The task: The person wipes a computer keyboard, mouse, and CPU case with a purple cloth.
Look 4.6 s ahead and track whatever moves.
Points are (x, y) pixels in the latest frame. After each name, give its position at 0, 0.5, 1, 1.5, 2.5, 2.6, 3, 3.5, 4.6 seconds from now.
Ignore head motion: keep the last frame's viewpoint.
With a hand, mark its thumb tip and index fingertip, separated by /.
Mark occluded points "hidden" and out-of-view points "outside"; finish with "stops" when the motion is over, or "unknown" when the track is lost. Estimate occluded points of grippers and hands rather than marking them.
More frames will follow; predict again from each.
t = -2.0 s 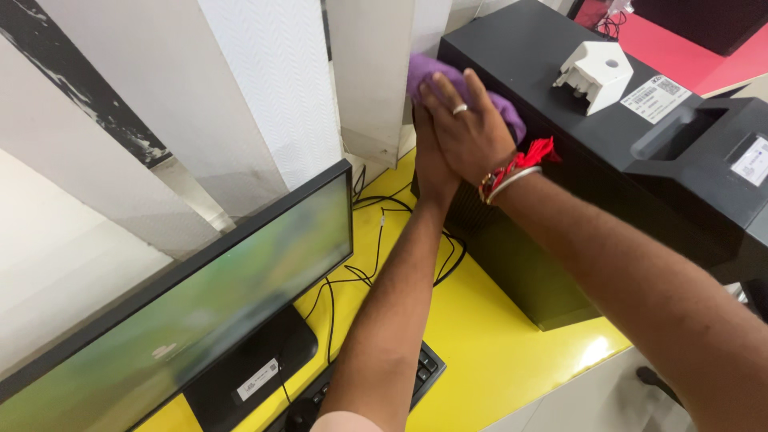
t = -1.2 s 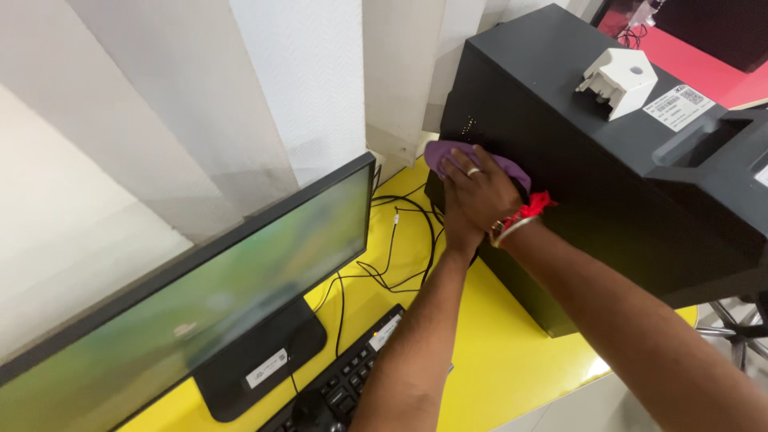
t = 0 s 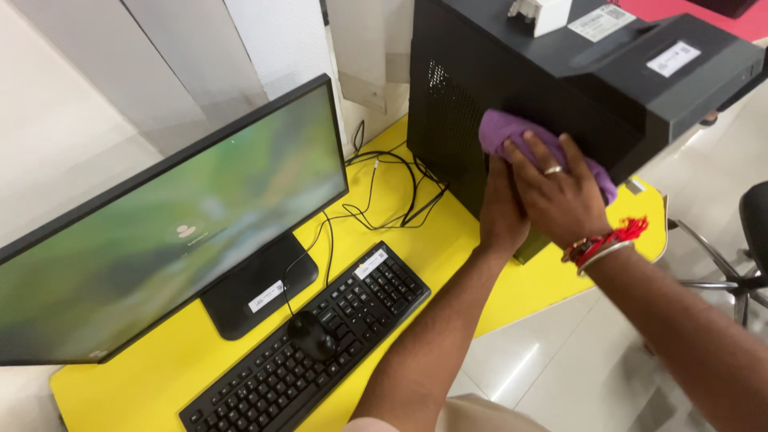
purple and grey cloth: (546, 152) (582, 183) (552, 183) (545, 157) (475, 120) (469, 103) (457, 149) (447, 129) (517, 198)
left hand: (535, 181)/(499, 141) (566, 208)/(538, 166) (536, 197)/(519, 166) (556, 191)/(502, 156) (482, 153)/(474, 129) (483, 137)/(445, 114) (485, 185)/(469, 157) (470, 160)/(448, 140) (553, 242)/(536, 227)
right hand: (527, 182)/(511, 155) (557, 215)/(546, 184) (532, 211)/(516, 184) (525, 187)/(510, 159) (463, 145)/(452, 126) (456, 130)/(447, 111) (452, 174)/(445, 161) (439, 152)/(435, 144) (525, 244)/(518, 225)

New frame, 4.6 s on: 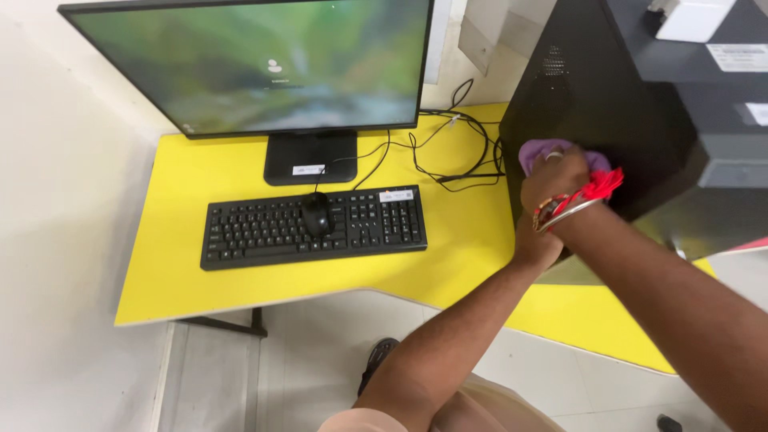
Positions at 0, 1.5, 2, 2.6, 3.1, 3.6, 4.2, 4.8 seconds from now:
purple and grey cloth: (562, 160) (670, 98) (738, 107) (721, 186) (708, 207) (697, 209) (669, 227) (659, 231)
left hand: (571, 219)/(565, 199) (668, 182)/(655, 138) (725, 193)/outside (640, 247)/(686, 231) (674, 265)/(696, 237) (684, 274)/(691, 241) (667, 296)/(668, 256) (665, 297)/(659, 257)
right hand: (540, 202)/(547, 187) (698, 152)/(688, 130) outside (692, 232)/(727, 219) (701, 244)/(723, 223) (695, 257)/(720, 233) (680, 264)/(692, 246) (687, 268)/(692, 254)

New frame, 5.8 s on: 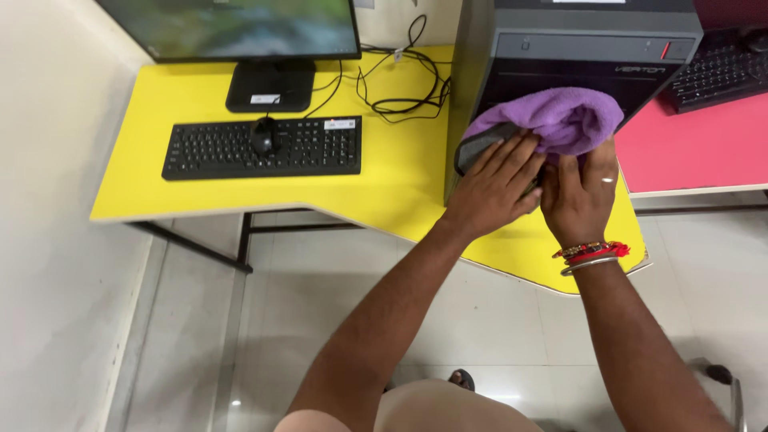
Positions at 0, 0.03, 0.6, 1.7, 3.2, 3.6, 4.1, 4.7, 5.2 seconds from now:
purple and grey cloth: (546, 124) (546, 125) (563, 132) (525, 176) (512, 180) (471, 172) (507, 189) (478, 209) (506, 236)
left hand: (538, 192)/(540, 149) (537, 190)/(540, 150) (563, 190)/(582, 156) (522, 226)/(518, 207) (531, 196)/(511, 177) (471, 192)/(451, 182) (515, 206)/(506, 191) (470, 223)/(460, 218) (511, 249)/(497, 203)
right hand: (551, 165)/(562, 141) (551, 166)/(562, 143) (569, 174)/(583, 151) (537, 235)/(536, 211) (532, 220)/(532, 197) (486, 214)/(480, 198) (519, 216)/(522, 202) (500, 231)/(498, 208) (524, 225)/(520, 215)

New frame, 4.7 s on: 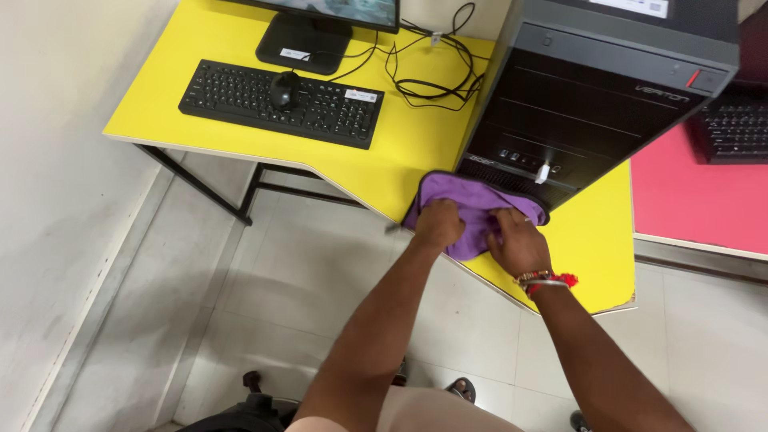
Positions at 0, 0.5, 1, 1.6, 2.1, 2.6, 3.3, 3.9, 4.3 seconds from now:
purple and grey cloth: (473, 210) (491, 242) (482, 220) (495, 208) (475, 197) (510, 219) (482, 209) (565, 208) (602, 197)
left hand: (462, 224)/(454, 216) (490, 254)/(490, 207) (474, 202)/(477, 194) (468, 209)/(456, 208) (462, 208)/(455, 191) (501, 237)/(495, 212) (477, 226)/(468, 206) (569, 246)/(588, 220) (595, 231)/(633, 197)
right hand: (488, 236)/(492, 213) (512, 234)/(510, 223) (505, 245)/(505, 227) (500, 231)/(515, 218) (477, 236)/(469, 210) (508, 254)/(508, 231) (492, 246)/(487, 221) (580, 231)/(596, 202) (627, 200)/(652, 180)

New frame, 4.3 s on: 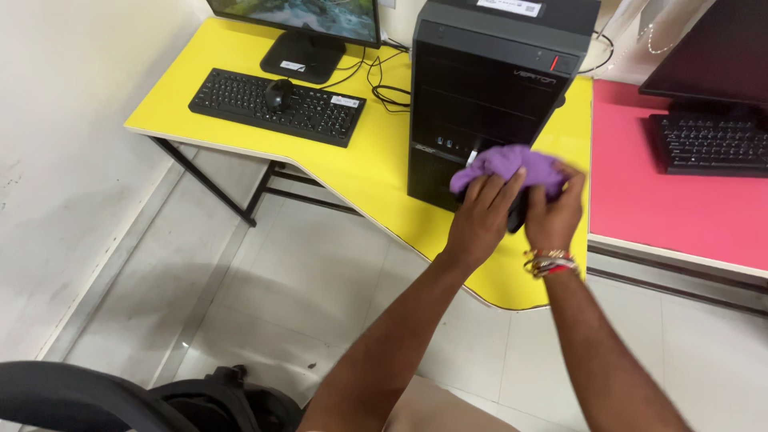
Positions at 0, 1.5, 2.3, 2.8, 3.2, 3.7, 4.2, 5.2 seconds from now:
purple and grey cloth: (510, 174) (657, 5) outside (611, 18) (615, 24) (624, 4) (644, 4) (593, 7)
left hand: (502, 202)/(522, 168) (688, 72)/(704, 30) (666, 17)/outside (669, 76)/(677, 28) (655, 98)/(688, 62) (655, 82)/(672, 44) (676, 84)/(690, 57) (667, 65)/(649, 32)
right hand: (537, 181)/(557, 163) (665, 41)/(646, 12) (637, 2)/outside (634, 49)/(630, 13) (620, 23)/outside outside outside outside

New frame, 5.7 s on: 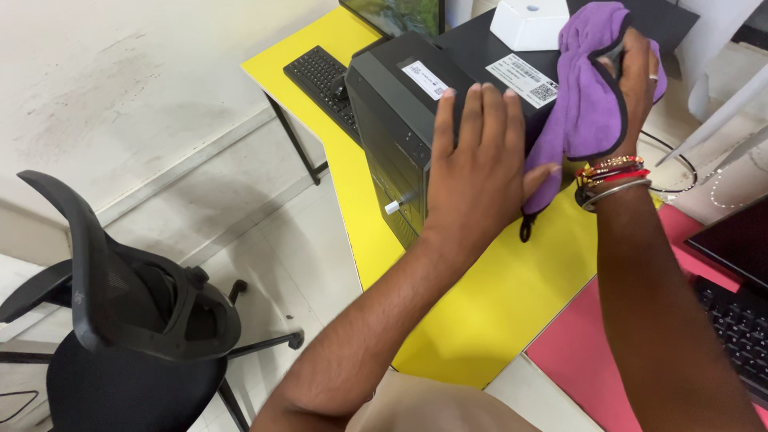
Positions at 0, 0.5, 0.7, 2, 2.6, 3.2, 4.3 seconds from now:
purple and grey cloth: (590, 94) (573, 107) (596, 92) (540, 144) (578, 109) (542, 177) (501, 220)
left hand: (552, 167)/(505, 93) (534, 196)/(514, 89) (541, 186)/(506, 64) (548, 209)/(509, 72) (550, 207)/(511, 70) (548, 178)/(528, 83) (492, 146)/(511, 132)
right hand: (580, 67)/(590, 52) (553, 77)/(577, 65) (591, 60)/(607, 35) (494, 150)/(504, 135) (554, 101)/(556, 86) (553, 163)/(530, 146) (544, 207)/(557, 178)

